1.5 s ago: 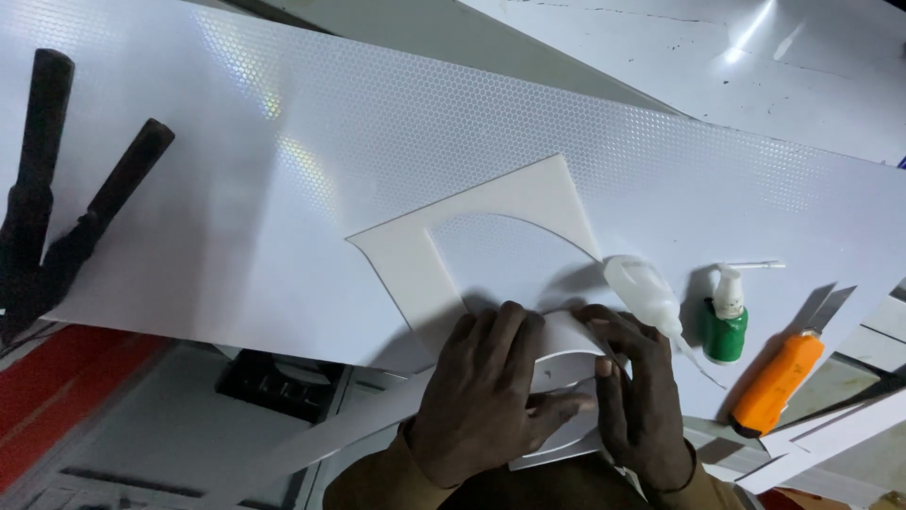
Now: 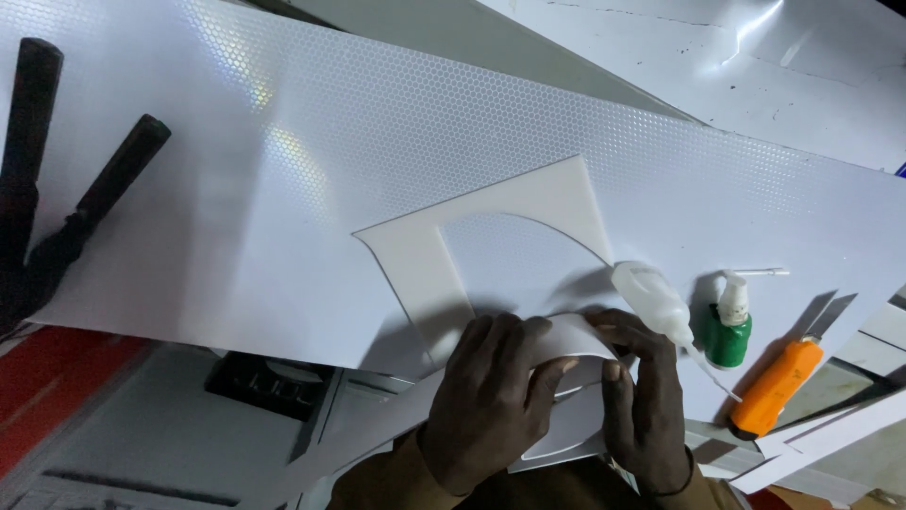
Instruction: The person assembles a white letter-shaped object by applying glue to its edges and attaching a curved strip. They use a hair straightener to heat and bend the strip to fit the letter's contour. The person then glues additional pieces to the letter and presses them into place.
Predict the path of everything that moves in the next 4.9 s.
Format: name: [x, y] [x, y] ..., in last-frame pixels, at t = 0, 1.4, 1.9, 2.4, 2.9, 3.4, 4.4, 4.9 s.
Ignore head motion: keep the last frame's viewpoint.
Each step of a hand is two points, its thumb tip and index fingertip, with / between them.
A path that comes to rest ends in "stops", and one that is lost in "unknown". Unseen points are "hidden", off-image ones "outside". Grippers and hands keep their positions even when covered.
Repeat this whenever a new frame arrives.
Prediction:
white letter shape with curved side strip: [569, 385] [548, 418] [546, 403] [544, 384] [547, 386] [551, 379] [547, 387] [545, 388]
left hand: [568, 355]/[549, 330] [524, 369]/[514, 349] [532, 377]/[514, 374] [531, 374]/[515, 366] [540, 376]/[544, 346] [538, 370]/[545, 321] [537, 374]/[522, 364] [538, 372]/[505, 365]
right hand: [618, 367]/[609, 329] [585, 369]/[585, 356] [557, 375]/[566, 364] [563, 361]/[570, 353] [575, 360]/[577, 359] [581, 351]/[574, 364] [587, 354]/[576, 369] [585, 352]/[577, 371]

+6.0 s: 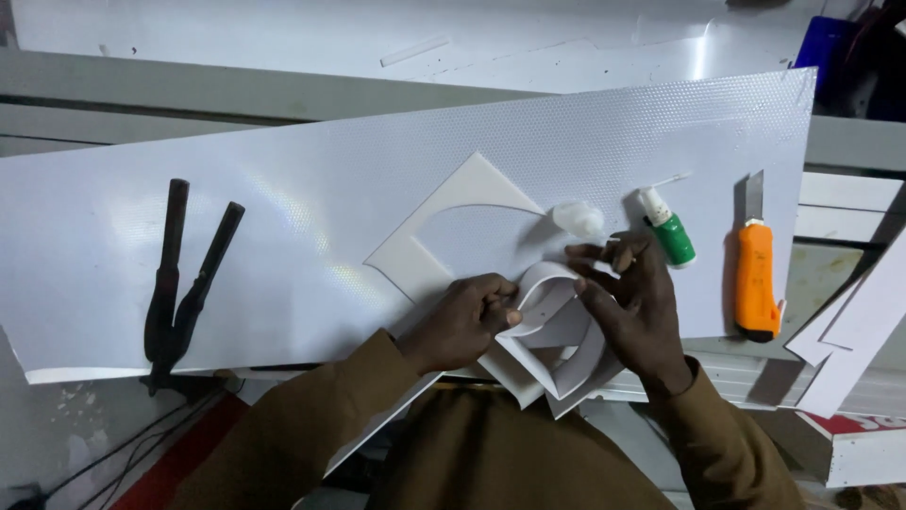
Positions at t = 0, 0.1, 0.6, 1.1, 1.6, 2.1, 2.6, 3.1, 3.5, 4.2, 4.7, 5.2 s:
white letter shape with curved side strip: [553, 334] [557, 338] [555, 338] [562, 338] [553, 340] [552, 339] [551, 336] [549, 350] [554, 344] [561, 341] [571, 350] [566, 345]
translucent white glue bottle: [578, 218] [578, 218] [597, 242] [643, 273] [592, 305] [585, 312] [588, 316] [580, 339] [597, 339] [660, 336] [584, 213] [568, 197]
left hand: [518, 311]/[517, 301] [515, 310]/[517, 306] [519, 313]/[520, 302] [517, 313]/[516, 305] [518, 315]/[520, 306] [516, 315]/[521, 304] [518, 308]/[519, 303] [523, 322]/[528, 311] [526, 321]/[530, 316] [529, 321]/[511, 326] [530, 324]/[526, 324] [532, 329]/[529, 325]
right hand: [580, 281]/[619, 271] [580, 269]/[619, 237] [589, 252]/[596, 225] [626, 282]/[652, 259] [567, 312]/[582, 286] [562, 319]/[572, 291] [568, 320]/[581, 291] [563, 337]/[575, 314] [578, 326]/[601, 313] [655, 331]/[676, 310] [580, 216]/[578, 187] [599, 320]/[602, 292]

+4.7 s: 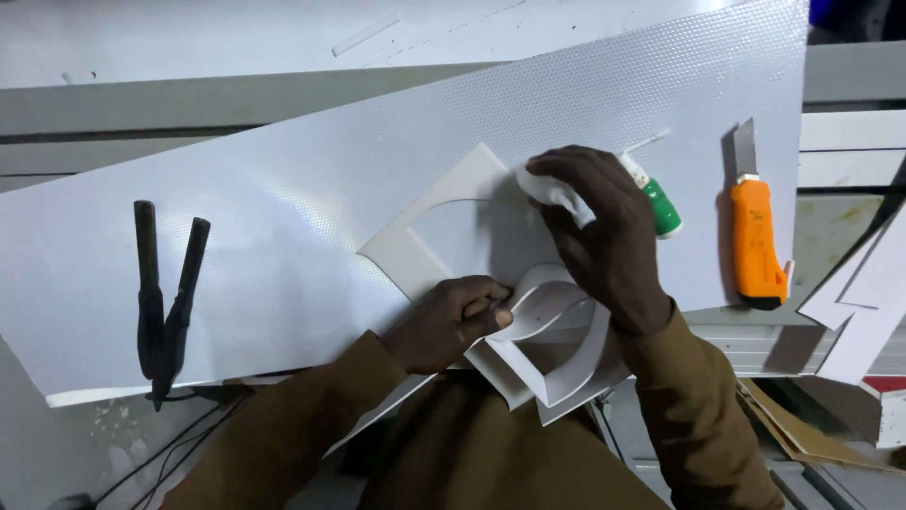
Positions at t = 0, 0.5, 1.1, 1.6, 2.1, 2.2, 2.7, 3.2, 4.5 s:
white letter shape with curved side strip: [553, 337] [546, 333] [545, 333] [564, 334] [578, 328] [582, 328] [585, 323] [592, 330] [574, 329]
translucent white glue bottle: [552, 191] [535, 176] stops
green spray bottle with white nozzle: [657, 203] [657, 203] [657, 203] [657, 203] [635, 188] [621, 199] [642, 211] [625, 266] [592, 306]
flat white offcut with curved cutout: [402, 222] [402, 222] [397, 242] [396, 258] [407, 266] [407, 275] stops
left hand: [507, 314]/[506, 313] [510, 319]/[510, 314] [514, 324]/[515, 315] [521, 318]/[521, 310] [532, 315]/[528, 313] [536, 315]/[532, 313] [539, 310]/[538, 307] [544, 315]/[544, 315] [538, 312]/[531, 310]
right hand: [540, 197]/[530, 167] [579, 305]/[580, 275] [580, 299]/[577, 267] [643, 279]/[635, 270] [635, 247]/[668, 178] [631, 238]/[646, 170] [663, 225]/[654, 212] [628, 303]/[628, 269] [580, 346]/[595, 310]

